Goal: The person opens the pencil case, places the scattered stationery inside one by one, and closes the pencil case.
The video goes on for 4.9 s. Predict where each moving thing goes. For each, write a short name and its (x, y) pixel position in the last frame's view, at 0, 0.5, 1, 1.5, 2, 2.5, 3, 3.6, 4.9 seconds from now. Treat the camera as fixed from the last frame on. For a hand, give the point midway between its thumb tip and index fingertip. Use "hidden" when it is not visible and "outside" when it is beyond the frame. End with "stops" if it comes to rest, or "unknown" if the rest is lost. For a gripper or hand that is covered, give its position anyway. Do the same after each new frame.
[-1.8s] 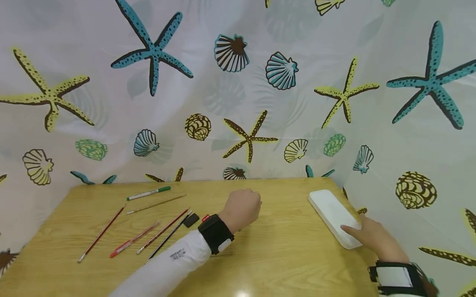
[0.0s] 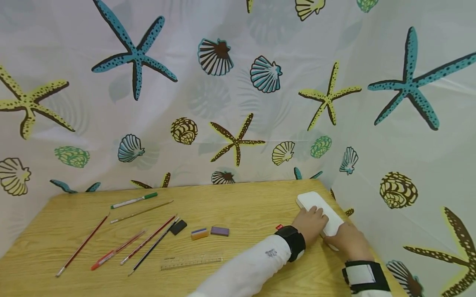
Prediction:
left hand: (318, 221) (319, 220) (320, 219) (322, 220) (322, 219) (322, 217) (314, 218) (307, 221) (307, 224)
right hand: (330, 232) (328, 230) (328, 231) (329, 230) (329, 231) (331, 232) (331, 231) (330, 225) (363, 226)

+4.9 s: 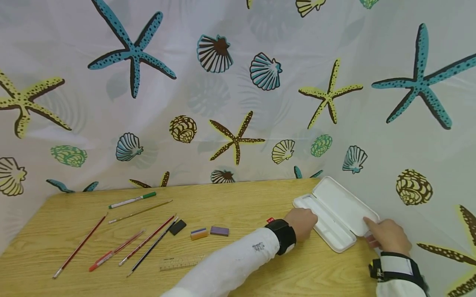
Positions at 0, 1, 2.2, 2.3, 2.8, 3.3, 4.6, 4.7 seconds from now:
white pencil case: (334, 214) (334, 212) (323, 217) (320, 216) (303, 210) (286, 207) (266, 205) (265, 205)
left hand: (307, 223) (308, 213) (289, 200) (286, 200) (274, 199) (254, 202) (235, 206) (236, 206)
right hand: (364, 225) (346, 235) (346, 234) (345, 231) (331, 223) unknown

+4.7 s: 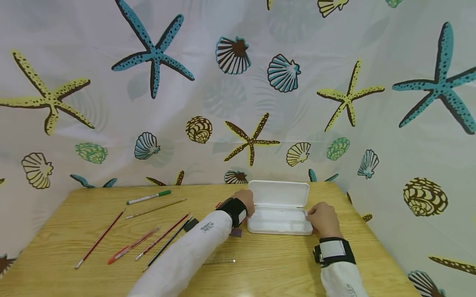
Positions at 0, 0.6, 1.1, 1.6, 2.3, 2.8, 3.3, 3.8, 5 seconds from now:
purple eraser: (235, 233) (235, 233) (235, 233) (235, 233) (237, 231) (238, 232) (240, 228) (252, 210) (264, 223)
left hand: (249, 208) (249, 207) (250, 205) (246, 201) (241, 227) (239, 229) (240, 224) (255, 209) (265, 220)

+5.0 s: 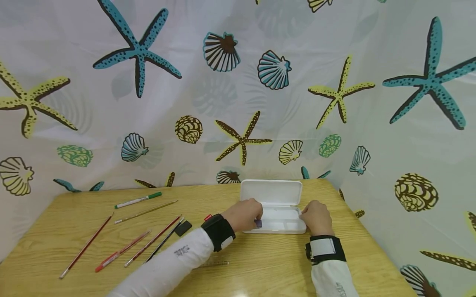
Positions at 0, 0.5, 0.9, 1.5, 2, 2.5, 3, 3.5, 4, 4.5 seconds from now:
left hand: (259, 220) (258, 222) (258, 223) (258, 223) (257, 222) (257, 221) (253, 209) (240, 200) (225, 203) (213, 218)

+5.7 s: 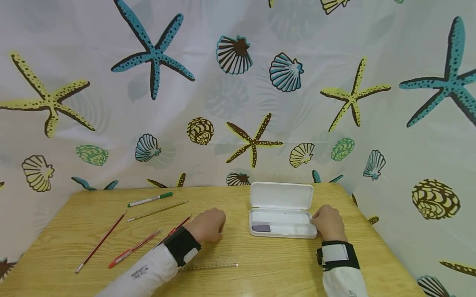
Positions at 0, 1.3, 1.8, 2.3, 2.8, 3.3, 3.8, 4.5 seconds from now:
left hand: (223, 232) (257, 213) (275, 215) (281, 219) (283, 223) stops

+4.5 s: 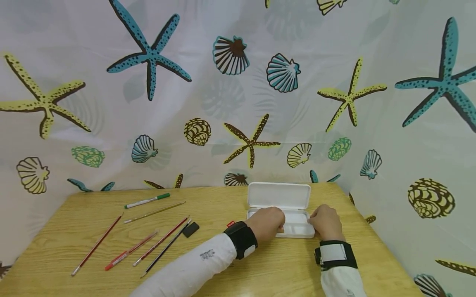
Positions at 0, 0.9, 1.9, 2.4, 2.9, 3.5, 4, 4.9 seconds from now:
clear plastic ruler: (205, 266) (205, 266) (205, 266) (205, 266) (205, 265) (206, 265) (205, 257) (222, 231)
left hand: (280, 226) (242, 211) (213, 239) (215, 254) (210, 256) (210, 257) (209, 252) (230, 229)

